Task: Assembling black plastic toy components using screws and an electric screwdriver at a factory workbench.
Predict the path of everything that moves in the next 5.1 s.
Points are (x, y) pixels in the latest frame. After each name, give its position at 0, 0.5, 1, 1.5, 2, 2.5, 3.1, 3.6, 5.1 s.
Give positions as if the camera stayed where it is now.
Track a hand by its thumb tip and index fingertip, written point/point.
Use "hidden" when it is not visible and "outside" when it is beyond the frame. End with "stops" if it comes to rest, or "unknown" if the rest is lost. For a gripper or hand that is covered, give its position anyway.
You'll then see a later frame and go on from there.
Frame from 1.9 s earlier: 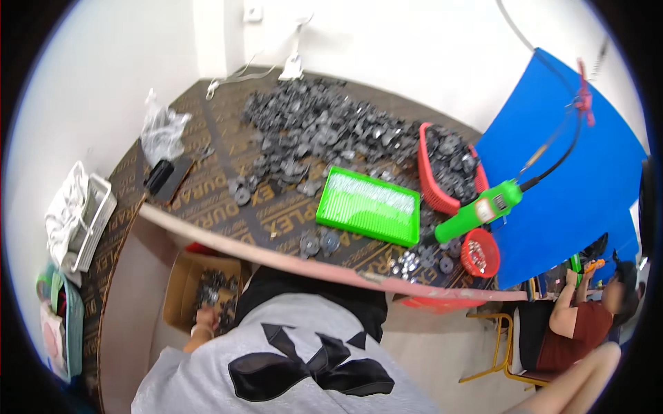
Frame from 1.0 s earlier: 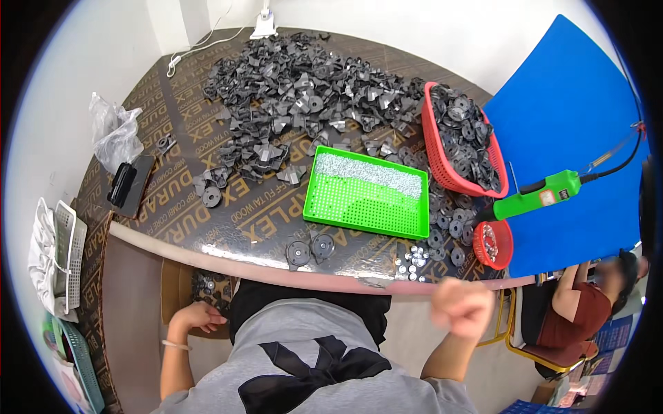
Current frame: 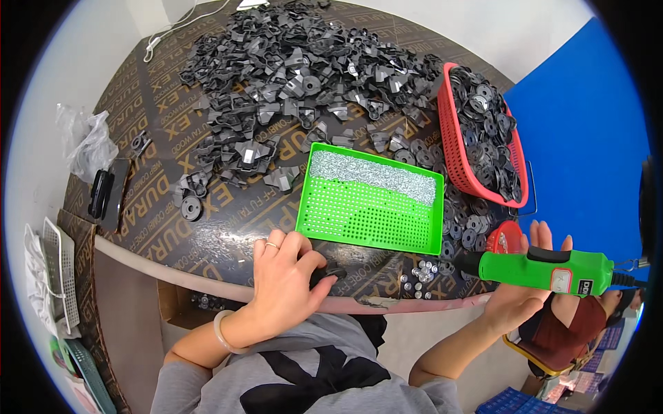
green electric screwdriver: (544, 271) (535, 248) (477, 213) (453, 198) (458, 247) (447, 278) (447, 249) (453, 199) (430, 260)
round black plastic assembly: (328, 273) (344, 279) (337, 268) (333, 262) (334, 260) (338, 264) (333, 261) (332, 260) (338, 260)
left hand: (327, 281)/(317, 269) (341, 288)/(339, 250) (343, 286)/(346, 252) (338, 285)/(340, 245) (341, 281)/(343, 241) (340, 288)/(344, 247) (335, 286)/(339, 245) (339, 285)/(339, 243) (341, 279)/(343, 240)
right hand: (548, 304)/(569, 240) (543, 267)/(556, 196) (423, 192)/(462, 176) (399, 181)/(420, 163) (472, 265)/(501, 218) (430, 294)/(461, 257) (442, 282)/(479, 223) (400, 181)/(429, 166) (423, 286)/(452, 246)

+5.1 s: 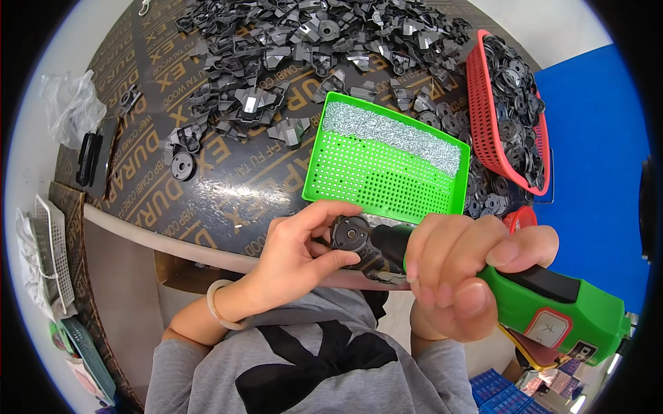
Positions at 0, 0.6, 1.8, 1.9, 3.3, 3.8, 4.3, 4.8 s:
green electric screwdriver: (523, 298) (523, 291) (539, 307) (539, 317) (543, 313) (535, 280) (501, 224) (483, 215)
round black plastic assembly: (351, 234) (351, 237) (345, 225) (347, 225) (232, 304) hidden hidden hidden
round black plastic assembly: hidden hidden hidden hidden (295, 244) (295, 244) (289, 245) (316, 240)
left hand: (352, 254)/(358, 210) (347, 261)/(358, 216) (347, 250)/(346, 204) (348, 249)/(348, 205) (233, 329)/(243, 290) (238, 265)/(222, 263) (299, 249)/(285, 231) (322, 241)/(318, 219)
right hand: (475, 303)/(511, 252) (441, 292)/(500, 248) (515, 311)/(550, 251) (509, 324)/(546, 266) (527, 340)/(564, 272) (512, 276)/(536, 220) (439, 189)/(474, 173) (406, 187)/(444, 167)

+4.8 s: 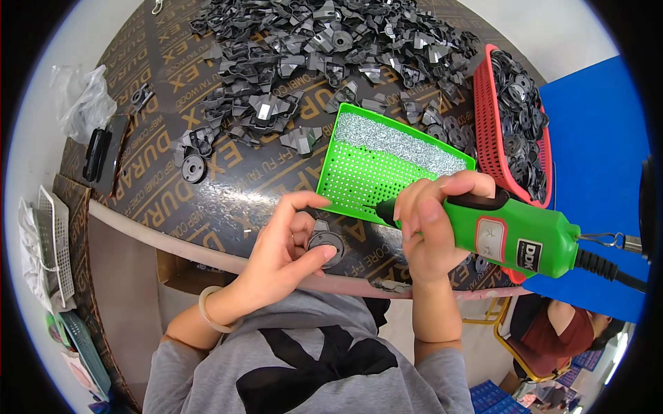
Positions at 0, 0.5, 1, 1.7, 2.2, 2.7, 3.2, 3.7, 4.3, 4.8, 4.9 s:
green electric screwdriver: (487, 228) (527, 282) (503, 313) (511, 284) (489, 214) (522, 287) (490, 302) (478, 301) (533, 271) (492, 203) (491, 204)
round black plastic assembly: (325, 247) (336, 244) (344, 248) (342, 245) (342, 252) (345, 249) (345, 251) (344, 251) (343, 246) stops
left hand: (331, 248)/(328, 227) (339, 266)/(348, 223) (346, 270)/(355, 224) (341, 268)/(349, 223) (342, 273)/(351, 231) (348, 271)/(352, 227) (347, 274)/(353, 232) (345, 268)/(351, 231) (346, 265)/(349, 228) (345, 264)/(349, 223) (347, 263)/(349, 222)
right hand: (415, 199)/(452, 181) (496, 274)/(520, 233) (418, 309)/(482, 269) (454, 296)/(496, 241) (421, 188)/(456, 171) (472, 281)/(520, 237) (397, 291)/(457, 256) (387, 285)/(441, 256) (491, 260)/(517, 222) (422, 175)/(456, 159) (429, 174)/(453, 156)

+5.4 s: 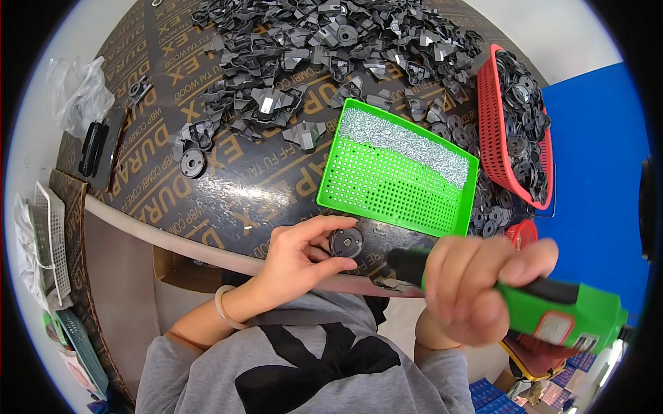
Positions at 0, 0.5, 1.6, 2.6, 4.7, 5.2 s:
green electric screwdriver: (528, 302) (492, 315) (556, 315) (557, 291) (581, 257) (581, 257)
round black plastic assembly: (347, 242) (350, 243) (183, 273) hidden hidden hidden
heap of black plastic parts: (339, 45) (339, 45) (339, 45) (339, 45) (340, 25) (333, 33)
left hand: (347, 261)/(350, 220) (352, 266)/(354, 224) (189, 296)/(189, 268) outside unknown
right hand: (486, 311)/(519, 269) (404, 308)/(463, 273) (548, 364)/(585, 266) (555, 312)/(576, 255) (437, 28)/(458, 18) (417, 18)/(442, 23)

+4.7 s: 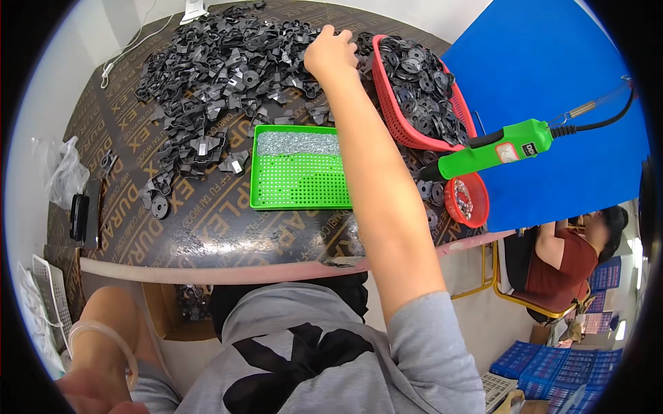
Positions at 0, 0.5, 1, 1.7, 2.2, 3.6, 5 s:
green perforated screw tray: (316, 168) (316, 168) (316, 168) (316, 168) (321, 175) (301, 191) (319, 178)
heap of black plastic parts: (238, 78) (245, 84) (211, 93) (205, 95) stops
left hand: outside (146, 180)/(146, 153) (198, 189)/(175, 135) (223, 232)/(210, 206) (283, 226)/(277, 220) (257, 242)/(247, 243) unknown
right hand: (312, 48)/(328, 32) (304, 45)/(330, 39) (235, 91)/(254, 67) (327, 261)/(322, 235) (412, 174)/(404, 160) (370, 146)/(350, 134) (493, 279)/(500, 263)

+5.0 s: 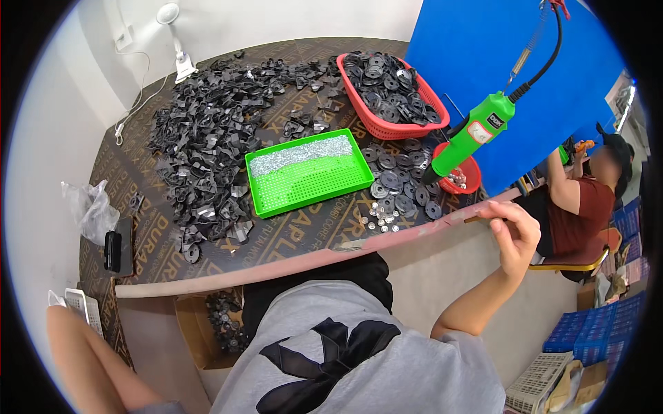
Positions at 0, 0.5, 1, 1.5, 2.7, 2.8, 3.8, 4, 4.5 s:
black plastic housing piece: hidden hidden hidden hidden hidden hidden (211, 244) (221, 242) (226, 239)
right hand: (489, 223)/(489, 206) (501, 218)/(500, 210) (424, 209)/(424, 197) (406, 212)/(409, 195) (374, 212)/(374, 204) (375, 211)/(377, 204) (388, 223)/(393, 213) (392, 218)/(395, 212) (396, 215)/(395, 205)

